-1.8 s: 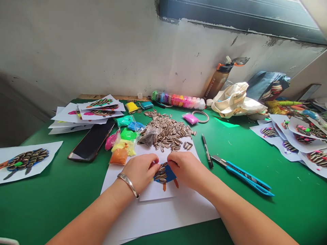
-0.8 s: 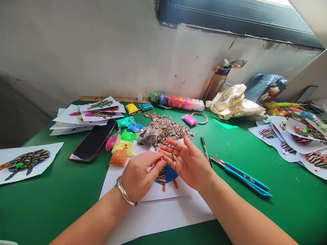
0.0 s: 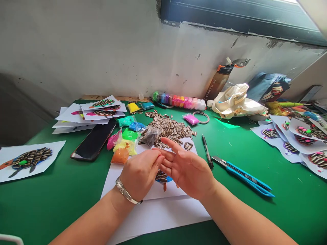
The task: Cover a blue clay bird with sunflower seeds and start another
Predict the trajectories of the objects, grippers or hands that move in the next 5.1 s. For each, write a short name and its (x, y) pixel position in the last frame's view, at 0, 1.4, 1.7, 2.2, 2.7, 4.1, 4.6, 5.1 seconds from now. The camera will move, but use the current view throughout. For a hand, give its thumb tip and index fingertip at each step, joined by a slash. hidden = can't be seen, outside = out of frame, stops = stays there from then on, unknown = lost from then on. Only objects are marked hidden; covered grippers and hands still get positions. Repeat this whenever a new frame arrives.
striped sunflower seed: hidden hidden (163, 160) (165, 159) (168, 165) stops
left hand: (160, 158)/(161, 160) (170, 159)/(169, 167) (168, 157)/(164, 161) (167, 156)/(165, 159) (158, 158)/(159, 163) (158, 160)/(158, 165) stops
right hand: (175, 154)/(162, 140) (169, 160)/(160, 163) (169, 159)/(159, 159) (169, 161)/(165, 160) (175, 166)/(174, 171) (172, 169)/(175, 176) (170, 168)/(170, 174) (175, 167)/(178, 176)

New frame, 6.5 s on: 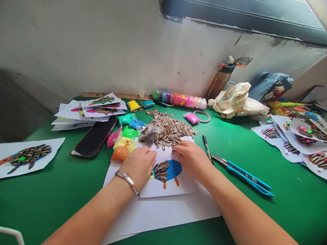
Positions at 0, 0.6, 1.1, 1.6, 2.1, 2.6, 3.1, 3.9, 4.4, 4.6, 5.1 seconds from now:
left hand: (154, 158)/(154, 162) (155, 158)/(154, 160) (155, 158)/(154, 159) (155, 159)/(155, 158) (155, 159)/(155, 158) (155, 159)/(155, 159) (155, 159)/(155, 159) (155, 164)/(155, 161) (154, 165)/(156, 158) (154, 164)/(156, 160) (153, 162)/(156, 161)
right hand: (178, 151)/(174, 154) (176, 153)/(175, 155) (180, 149)/(176, 151) (177, 167)/(172, 175) (175, 166)/(176, 178) (175, 167)/(171, 174) (173, 169)/(169, 174) (175, 168)/(176, 179) (177, 167)/(177, 177) (177, 166)/(177, 176) (169, 148)/(169, 153)

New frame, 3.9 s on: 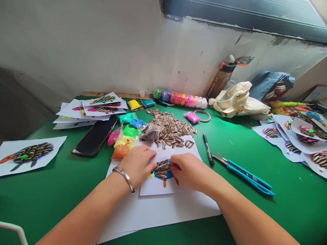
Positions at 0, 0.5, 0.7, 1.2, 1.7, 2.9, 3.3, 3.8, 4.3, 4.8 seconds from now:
right hand: (176, 166)/(177, 177) (177, 165)/(177, 175) (177, 165)/(177, 174) (170, 147)/(169, 152) (166, 146)/(166, 149) (177, 172)/(169, 178) (176, 173)/(169, 180) (174, 173)/(168, 178) (177, 171)/(178, 180) (175, 169)/(176, 176)

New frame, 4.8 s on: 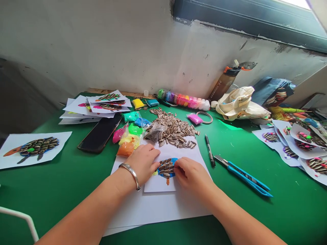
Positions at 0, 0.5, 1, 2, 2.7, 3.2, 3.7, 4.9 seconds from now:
left hand: (159, 162)/(159, 158) (159, 163)/(159, 158) (157, 163)/(159, 160) (157, 160)/(156, 162) (158, 160)/(158, 159) (158, 160)/(159, 158) (158, 160)/(159, 158) (168, 172)/(165, 159)
right hand: (178, 168)/(179, 174) (181, 164)/(181, 170) (182, 161)/(179, 166) (169, 146)/(166, 148) (180, 175)/(173, 178) (179, 176)/(172, 180) (180, 174)/(176, 175) (178, 173)/(177, 178)

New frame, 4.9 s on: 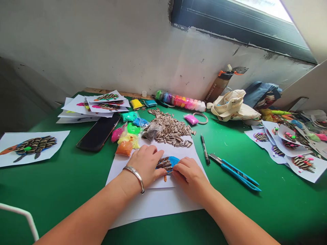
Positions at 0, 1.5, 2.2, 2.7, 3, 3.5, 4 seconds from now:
striped sunflower seed: hidden hidden (173, 152) (172, 156) (171, 160) stops
left hand: (165, 170)/(163, 157) (158, 168)/(157, 165) (157, 175)/(156, 168) (158, 175)/(164, 159) (163, 179)/(165, 160) stops
right hand: (175, 170)/(174, 175) (165, 144)/(162, 147) (176, 149)/(171, 151) (177, 154)/(171, 155) (176, 157)/(170, 159) (175, 157)/(169, 159) (178, 157)/(176, 163)

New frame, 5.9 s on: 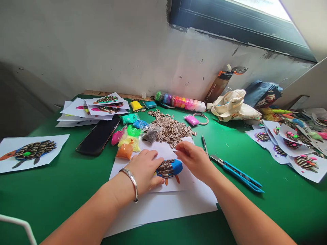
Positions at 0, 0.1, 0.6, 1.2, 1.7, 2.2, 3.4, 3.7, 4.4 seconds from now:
striped sunflower seed: (175, 150) (176, 160) (173, 162) (171, 163) (172, 163) (171, 163) hidden hidden hidden
right hand: (178, 152)/(176, 154) (179, 159)/(178, 162) (178, 163)/(176, 167) (176, 163)/(175, 167) (178, 162)/(177, 167) (181, 156)/(178, 159) (168, 141)/(168, 145) (166, 142)/(165, 144) (170, 147)/(170, 150)

